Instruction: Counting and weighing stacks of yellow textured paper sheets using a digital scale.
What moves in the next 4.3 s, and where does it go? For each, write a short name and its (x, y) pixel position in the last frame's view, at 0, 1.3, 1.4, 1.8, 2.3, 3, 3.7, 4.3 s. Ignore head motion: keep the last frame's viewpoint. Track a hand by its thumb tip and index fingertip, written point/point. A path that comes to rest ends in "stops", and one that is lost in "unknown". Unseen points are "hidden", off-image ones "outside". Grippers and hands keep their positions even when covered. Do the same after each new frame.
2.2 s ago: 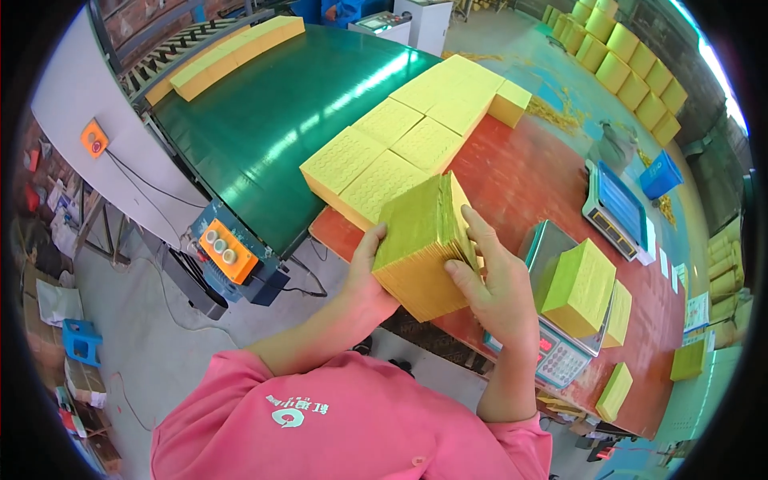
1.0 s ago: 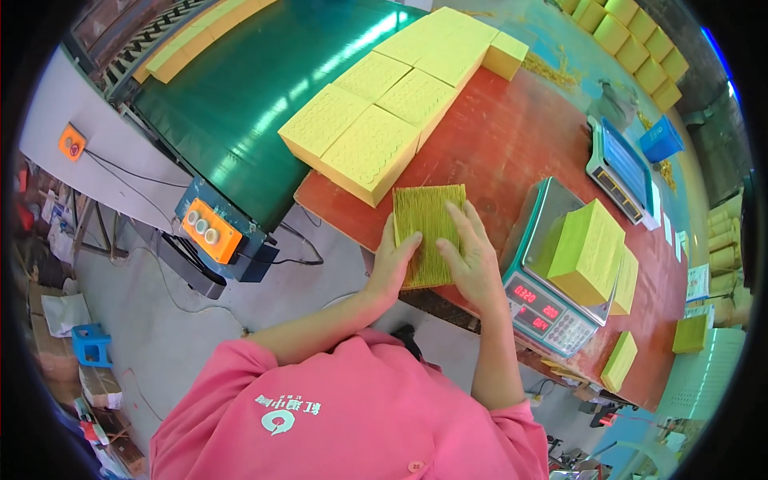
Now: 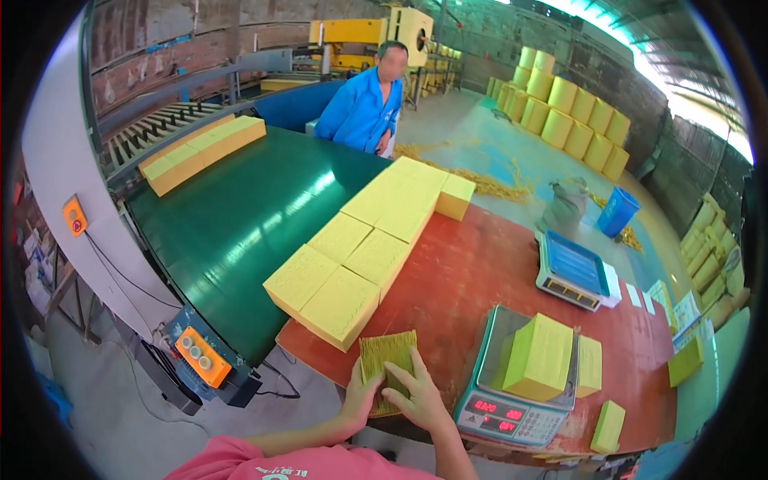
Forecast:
thick stack of yellow paper: (388, 370) (396, 349) (400, 347) (398, 347) (398, 348) (398, 347) (398, 346) (387, 362)
left hand: (380, 373)/(373, 355) (383, 344)/(390, 337) (390, 338)/(396, 332) (388, 339)/(392, 331) (390, 337)/(393, 333) (387, 337)/(391, 332) (385, 336)/(390, 332) (374, 352)/(369, 331)
right hand: (384, 393)/(390, 365) (417, 358)/(429, 341) (420, 351)/(429, 337) (426, 351)/(428, 340) (426, 352)/(426, 343) (421, 351)/(428, 342) (416, 351)/(423, 343) (412, 368)/(416, 362)

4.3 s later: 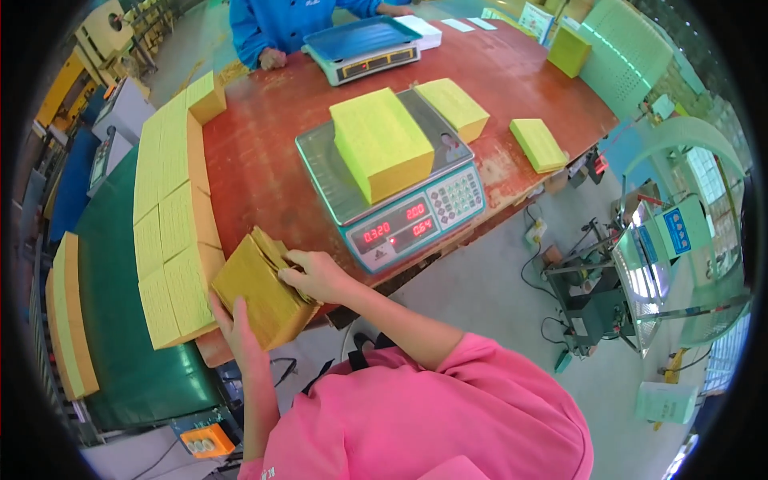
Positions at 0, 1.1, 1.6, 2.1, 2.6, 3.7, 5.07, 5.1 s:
thick stack of yellow paper: (264, 290) (266, 294) (261, 301) (263, 303) (264, 296) (257, 304) stops
thin bunch of yellow sheets: hidden (400, 245) (337, 254) (276, 219) (462, 55) (445, 105) stops
torn yellow sheet: hidden (345, 262) (282, 274) (268, 258) stops
thin stack of yellow paper: (539, 144) (539, 144) (539, 144) (539, 144) (539, 144) (539, 144) (538, 163) (541, 157)
left hand: (243, 298)/(229, 284) (269, 303)/(231, 271) (262, 301)/(223, 274) (264, 302)/(228, 273) (255, 308)/(225, 280) (243, 318)/(216, 287) (236, 320)/(211, 288) (236, 320)/(211, 288)
right hand: (283, 273)/(286, 261) (428, 255)/(406, 223) (379, 254)/(357, 214) (281, 208)/(284, 203) (485, 51)/(491, 23) (451, 97)/(447, 88) (554, 169)/(555, 172) (555, 164)/(560, 162)

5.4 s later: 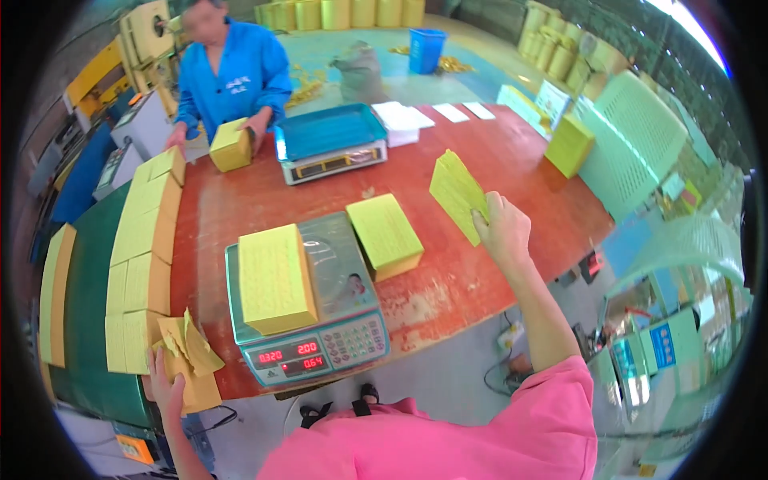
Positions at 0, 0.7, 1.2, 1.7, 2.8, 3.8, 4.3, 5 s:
thick stack of yellow paper: (190, 370) (189, 376) (185, 372) (189, 370) (240, 273) (241, 222) (260, 192) (226, 254)
torn yellow sheet: (194, 343) (194, 343) (193, 334) (246, 379) (521, 262) stops
thin stack of yellow paper: (460, 196) (462, 243) (456, 246) stops
left hand: (175, 379)/(158, 350) (185, 376)/(163, 346) (189, 375)/(157, 346) (187, 379)/(158, 344) (186, 291)/(208, 266) (210, 229)/(223, 182) (221, 230)/(204, 168) (176, 225)/(211, 218)
right hand: (477, 215)/(489, 204) (482, 244)/(487, 232) (215, 374)/(208, 345) (282, 401)/(269, 383) (369, 278)/(352, 265) (297, 205)/(289, 204) (289, 244)/(300, 171) (273, 249)/(234, 245)

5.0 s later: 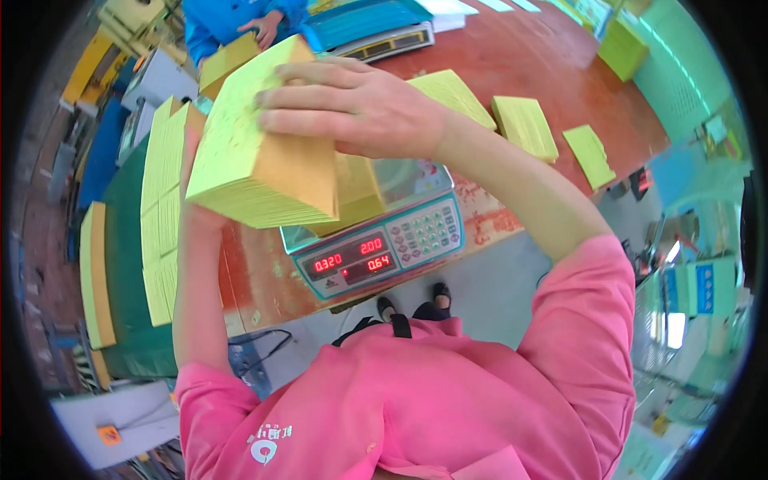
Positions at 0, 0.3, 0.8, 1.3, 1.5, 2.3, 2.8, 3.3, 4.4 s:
thick stack of yellow paper: (264, 144) (271, 138) (299, 140) (301, 136) (302, 136) (345, 124) (326, 134) (323, 147) (300, 137)
left hand: (198, 131)/(241, 114) (214, 147)/(238, 134) (245, 135)/(267, 129) (255, 130)/(276, 126) (258, 131)/(277, 129) (263, 166)/(292, 157) (278, 161)/(303, 154) (295, 183)/(321, 164) (252, 166)/(270, 166)
right hand: (324, 123)/(273, 118) (356, 104)/(342, 60) (348, 120)/(348, 105) (353, 120)/(349, 105) (357, 120)/(352, 105) (408, 108)/(402, 102) (409, 58)/(387, 65) (391, 82)/(377, 75) (380, 190)/(376, 178)

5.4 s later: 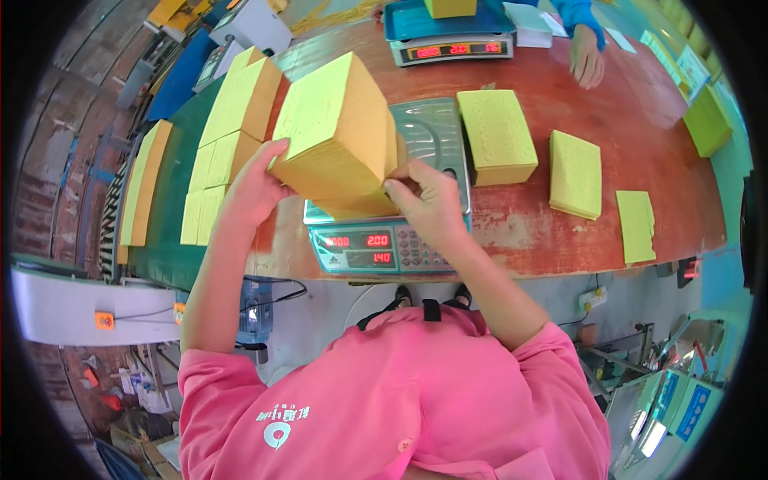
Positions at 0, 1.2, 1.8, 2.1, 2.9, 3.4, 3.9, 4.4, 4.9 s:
thick stack of yellow paper: (332, 132) (356, 129) (349, 130) (335, 134) (333, 142) (339, 147) (350, 134) (345, 131) (345, 131)
thin stack of yellow paper: (575, 175) (575, 175) (575, 175) (575, 175) (575, 175) (575, 175) (575, 175) (575, 175) (583, 145)
left hand: (281, 140)/(298, 139) (308, 146)/(333, 136) (308, 167)/(329, 153) (266, 138)/(296, 124) (295, 116)/(321, 125) (288, 106)/(316, 113) (293, 127)/(325, 134) (240, 152)/(228, 128) (222, 251)/(218, 234)
right hand: (390, 187)/(394, 186) (410, 137)/(410, 122) (404, 133)/(405, 117) (416, 147)/(416, 130) (423, 160)/(424, 146) (384, 239)/(383, 225) (391, 227)/(384, 219) (562, 227)/(564, 213) (576, 159)/(572, 143)

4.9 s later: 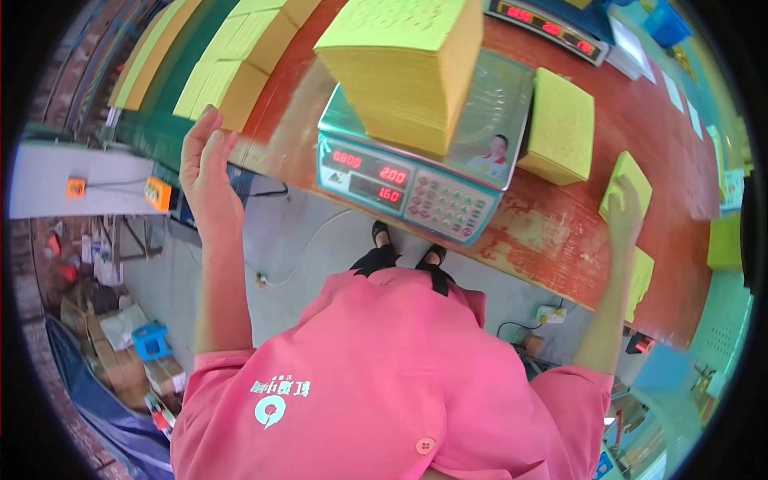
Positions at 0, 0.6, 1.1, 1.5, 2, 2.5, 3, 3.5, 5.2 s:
thick stack of yellow paper: (402, 50) (402, 50) (402, 50) (402, 50) (424, 41) (365, 37) (387, 52) (376, 51) (541, 112)
medium stack of yellow paper: (558, 127) (560, 135) (559, 236) (562, 242) (562, 243) (563, 253) stops
left hand: (213, 134)/(215, 113) (226, 161)/(233, 145) (290, 180)/(288, 150) (448, 16)/outside (460, 35)/outside (291, 84)/(328, 81) (287, 153)/(287, 142) (292, 155)/(289, 142) (552, 262)/(572, 252)
right hand: (614, 193)/(618, 177) (556, 81)/(559, 81) (580, 187)/(582, 181) (571, 191)/(578, 186) (569, 189)/(580, 176) (485, 116)/(536, 37) (418, 36)/(456, 7) (400, 30)/(458, 3) (548, 332)/(546, 326)

